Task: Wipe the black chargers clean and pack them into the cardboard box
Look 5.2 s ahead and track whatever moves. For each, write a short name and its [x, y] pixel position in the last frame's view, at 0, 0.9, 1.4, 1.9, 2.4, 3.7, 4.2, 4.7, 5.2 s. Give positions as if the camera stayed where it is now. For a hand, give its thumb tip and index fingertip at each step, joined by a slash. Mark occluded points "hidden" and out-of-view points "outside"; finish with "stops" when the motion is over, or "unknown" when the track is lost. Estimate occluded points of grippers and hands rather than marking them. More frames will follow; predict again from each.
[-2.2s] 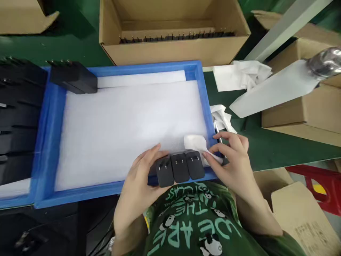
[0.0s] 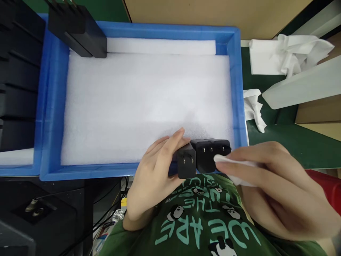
white wiping cloth: [234, 169] [222, 169] [217, 170] [199, 160] [201, 162] [189, 159] [230, 157] [268, 154] [236, 130]
black charger: [186, 162] [187, 162] [187, 163] [185, 163] [186, 162] [183, 173] [184, 159] [186, 157] [187, 157]
left hand: [191, 163]/[187, 127] [192, 165]/[190, 128] [191, 165]/[190, 129] [190, 163]/[190, 128] [189, 164]/[190, 130] [191, 168]/[180, 124] [195, 168]/[182, 121] [198, 170]/[183, 122] [196, 171]/[185, 123]

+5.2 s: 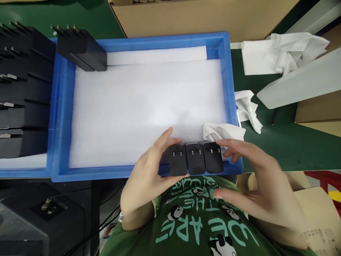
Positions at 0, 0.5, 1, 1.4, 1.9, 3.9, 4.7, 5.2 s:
white wiping cloth: [223, 133] [213, 131] [183, 166] [180, 156] [184, 156] [214, 166] [213, 129] [213, 129]
black charger: [177, 160] [177, 158] [174, 160] [172, 164] [175, 162] [179, 161] [179, 161] [194, 199]
black charger: [195, 159] [195, 159] [195, 159] [195, 159] [195, 159] [195, 159] [196, 159] [221, 184]
black charger: [213, 158] [213, 158] [213, 158] [213, 158] [213, 158] [213, 158] [213, 160] [261, 192]
left hand: [188, 173]/[174, 128] [191, 172]/[177, 125] [184, 168]/[181, 142] [183, 167]/[181, 147] [182, 166]/[179, 142] [192, 164]/[194, 143] [195, 172]/[193, 147] [218, 200]/[233, 175]
right hand: [214, 186]/[224, 144] [223, 139]/[216, 128] [201, 185]/[188, 167] [189, 163]/[179, 154] [187, 159]/[182, 163] [204, 188]/[187, 176] [204, 177]/[203, 143] [227, 211]/[257, 178]

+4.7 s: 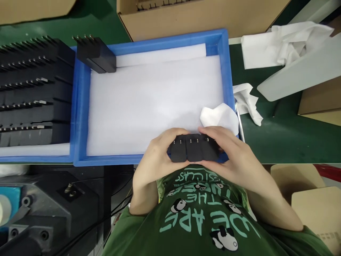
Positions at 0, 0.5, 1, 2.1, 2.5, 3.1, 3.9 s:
black charger: [178, 149] [185, 169] hidden hidden hidden hidden [169, 154]
black charger: [194, 148] [214, 167] hidden hidden hidden hidden [192, 149]
black charger: [210, 148] [244, 167] hidden hidden hidden hidden [235, 175]
left hand: [194, 159]/[191, 136] [208, 175]/[215, 147] unknown
right hand: [201, 163]/[200, 132] [215, 184]/[232, 147] unknown

